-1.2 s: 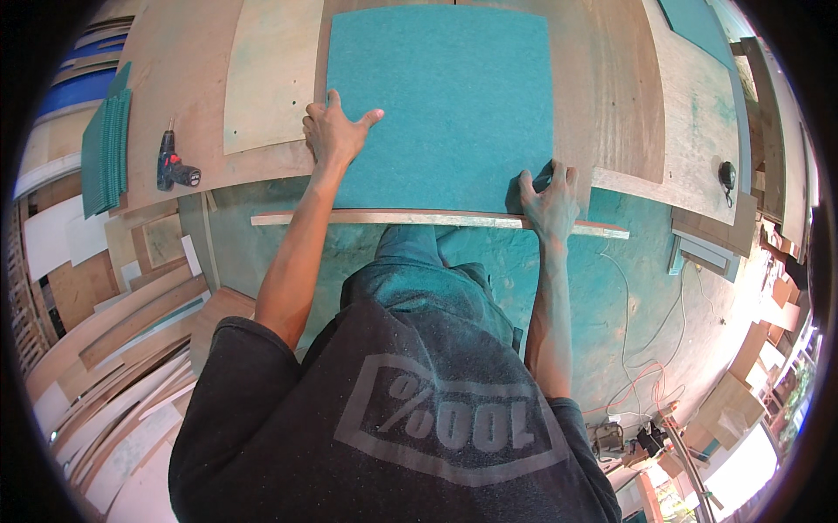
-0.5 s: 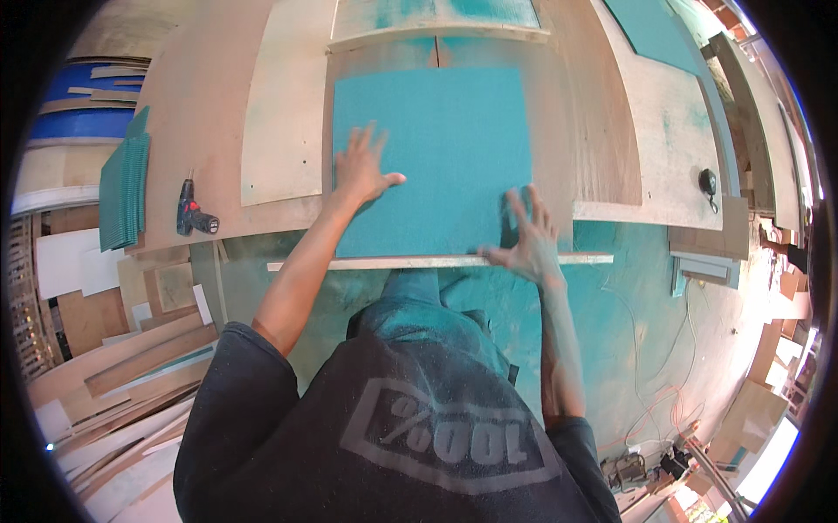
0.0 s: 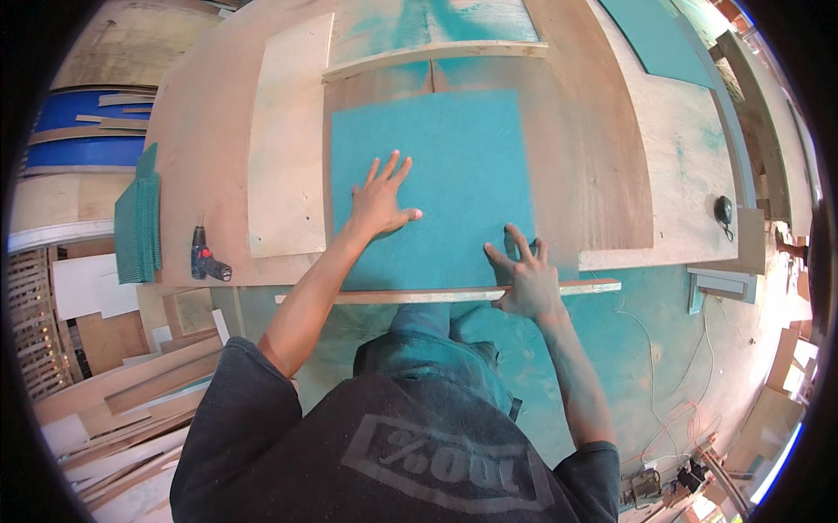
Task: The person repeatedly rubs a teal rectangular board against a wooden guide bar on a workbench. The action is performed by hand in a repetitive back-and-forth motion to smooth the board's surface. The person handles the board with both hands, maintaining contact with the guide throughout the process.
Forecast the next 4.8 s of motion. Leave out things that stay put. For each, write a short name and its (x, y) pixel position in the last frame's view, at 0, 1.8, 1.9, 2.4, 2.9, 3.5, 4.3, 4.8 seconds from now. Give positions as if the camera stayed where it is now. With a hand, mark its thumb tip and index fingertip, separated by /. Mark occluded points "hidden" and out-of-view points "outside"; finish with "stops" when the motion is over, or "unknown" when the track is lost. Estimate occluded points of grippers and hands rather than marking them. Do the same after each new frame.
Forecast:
teal rectangular board: (433, 187) (421, 29) (424, 47) (431, 172) (434, 207) (437, 210) stops
wooden saw sled with guide bars: (443, 295) (433, 85) (437, 109) (443, 278) (441, 313) (441, 320) stops
left hand: (416, 219)/(407, 160) (410, 52)/(396, 26) (417, 70)/(402, 40) (425, 206)/(411, 156) (426, 239)/(411, 190) (384, 219)/(338, 212) (384, 227)/(338, 216) (395, 237)/(356, 198)
right hand: (506, 300)/(489, 249) (486, 95)/(470, 63) (498, 119)/(479, 87) (520, 273)/(495, 238) (507, 314)/(500, 271) (518, 264)/(544, 246) (522, 270)/(546, 261) (510, 280)/(542, 254)

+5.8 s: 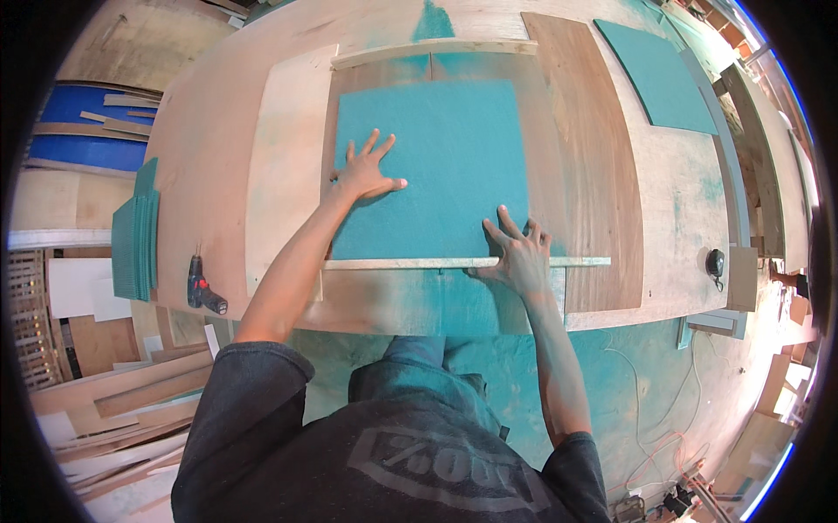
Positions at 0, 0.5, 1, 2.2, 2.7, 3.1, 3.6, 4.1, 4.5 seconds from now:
teal rectangular board: (429, 166) (430, 94) (431, 51) (436, 249) (440, 259) (437, 260) (438, 263) stops
wooden saw sled with guide bars: (439, 263) (440, 168) (440, 104) (433, 361) (430, 373) stops
left hand: (401, 187)/(391, 137) (403, 110)/(393, 76) (409, 68)/(382, 47) (414, 274)/(383, 233) (393, 267)/(346, 244) (390, 263)/(340, 245) (391, 271)/(339, 251) (389, 279)/(340, 259) (400, 275)/(360, 234)
right hand: (476, 276)/(488, 222) (472, 187)/(483, 137) (472, 126)/(480, 86) (485, 357)/(497, 313) (509, 314)/(538, 301) (507, 313)/(537, 305) (510, 316)/(541, 307) (511, 321)/(539, 316) (495, 341)/(541, 304)

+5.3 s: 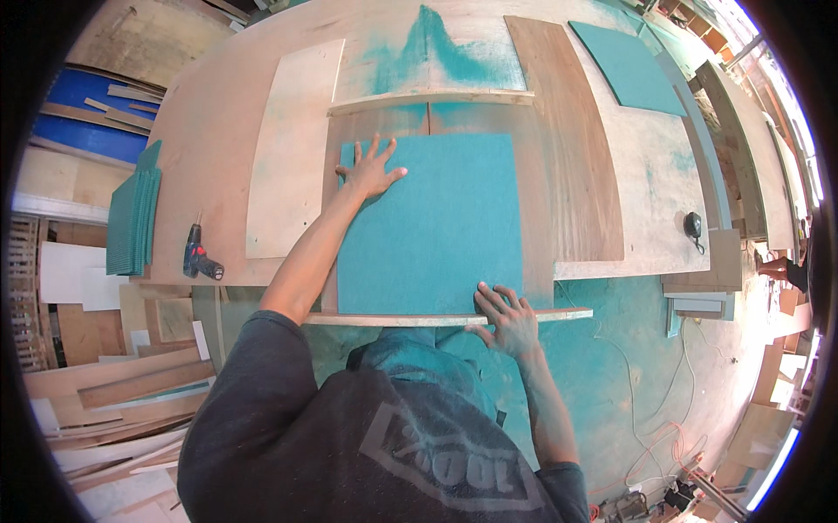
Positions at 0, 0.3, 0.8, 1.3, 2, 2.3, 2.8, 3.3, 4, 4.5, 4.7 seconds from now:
teal rectangular board: (429, 220) (427, 217) (428, 145) (423, 82) (423, 55) (422, 98) (427, 217) (428, 223) stops
wooden saw sled with guide bars: (429, 320) (430, 312) (431, 222) (429, 139) (427, 102) (422, 160) (424, 315) (422, 322) stops
left hand: (406, 175)/(392, 143) (402, 182)/(401, 150) (402, 115)/(403, 91) (395, 56)/(393, 43) (407, 54)/(396, 43) unknown
right hand: (467, 327)/(481, 295) (465, 322)/(480, 292) (465, 232)/(478, 207) (453, 138)/(467, 125) (461, 104)/(466, 98) (469, 174)/(478, 161) (472, 323)/(485, 299) (506, 277)/(527, 269) (511, 272)/(534, 260) (508, 277)/(530, 272) (507, 276)/(531, 270)

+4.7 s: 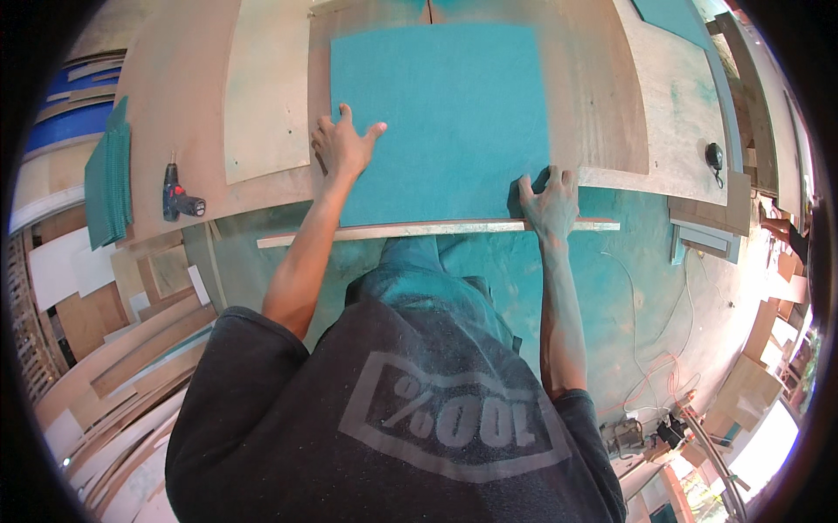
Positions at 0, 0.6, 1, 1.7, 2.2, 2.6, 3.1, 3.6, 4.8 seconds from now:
teal rectangular board: (439, 122) (440, 104) (435, 38) outside outside (435, 32) (442, 118) (442, 120) (444, 125)
wooden saw sled with guide bars: (437, 229) (441, 208) (442, 113) outside (430, 2) (435, 115) (439, 231) stops
left hand: (382, 126)/(341, 107) (404, 118)/(400, 79) (398, 49)/(395, 19) outside outside (404, 44)/(387, 23) (411, 127)/(394, 96) (386, 131)/(340, 113) (391, 138)/(343, 122)
right hand: (526, 178)/(551, 173) (499, 219)/(493, 186) (495, 133)/(488, 105) outside (477, 23)/(474, 10) (490, 129)/(489, 108) (494, 229)/(497, 205) (528, 180)/(551, 170) (535, 184)/(556, 182)

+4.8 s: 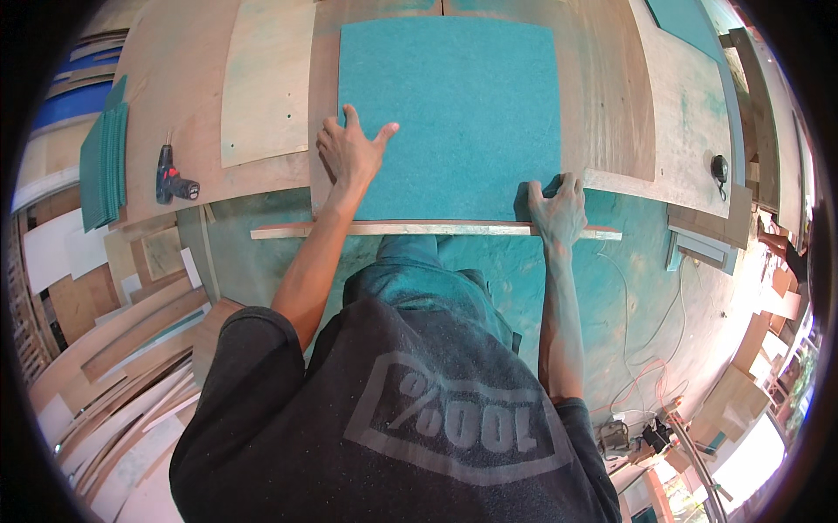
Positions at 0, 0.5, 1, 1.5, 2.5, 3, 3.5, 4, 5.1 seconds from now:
teal rectangular board: (449, 116) (452, 116) (452, 112) (451, 61) outside outside (447, 16) (450, 104) (456, 108)
wooden saw sled with guide bars: (436, 229) (436, 229) (438, 225) (443, 161) outside outside (439, 106) (437, 212) (439, 220)
left hand: (393, 127)/(345, 107) (391, 134)/(345, 113) (422, 153)/(419, 103) (419, 98)/(420, 55) outside outside (425, 49)/(416, 17) (427, 142)/(416, 101) (395, 119)/(352, 99)
right hand: (539, 183)/(561, 182) (538, 185)/(560, 186) (485, 239)/(492, 206) (486, 171)/(490, 153) outside outside (488, 115)/(492, 99) (486, 221)/(495, 202) (544, 172)/(567, 160)

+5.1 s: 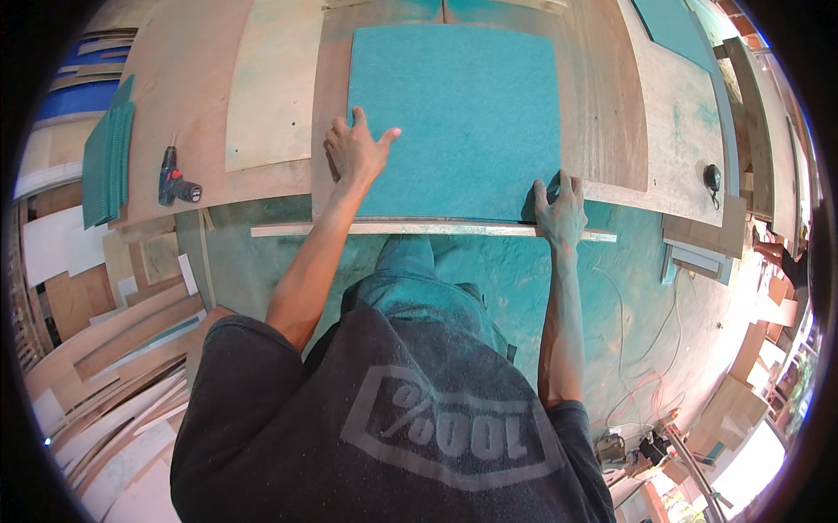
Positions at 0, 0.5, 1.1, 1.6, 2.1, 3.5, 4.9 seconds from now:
teal rectangular board: (454, 120) (453, 123) (448, 124) (451, 124) (454, 120) outside (453, 119)
wooden saw sled with guide bars: (433, 229) (433, 229) (433, 229) (433, 229) (438, 226) (443, 22) (439, 219)
left hand: (395, 131)/(354, 110) (392, 140)/(349, 120) (387, 143)/(348, 122) (388, 145)/(353, 121) (427, 140)/(424, 97) outside unknown
right hand: (539, 183)/(561, 172) (537, 187)/(560, 176) (539, 189)/(559, 178) (527, 191)/(555, 177) (486, 236)/(485, 205) (482, 20)/(476, 7) (479, 235)/(483, 212)

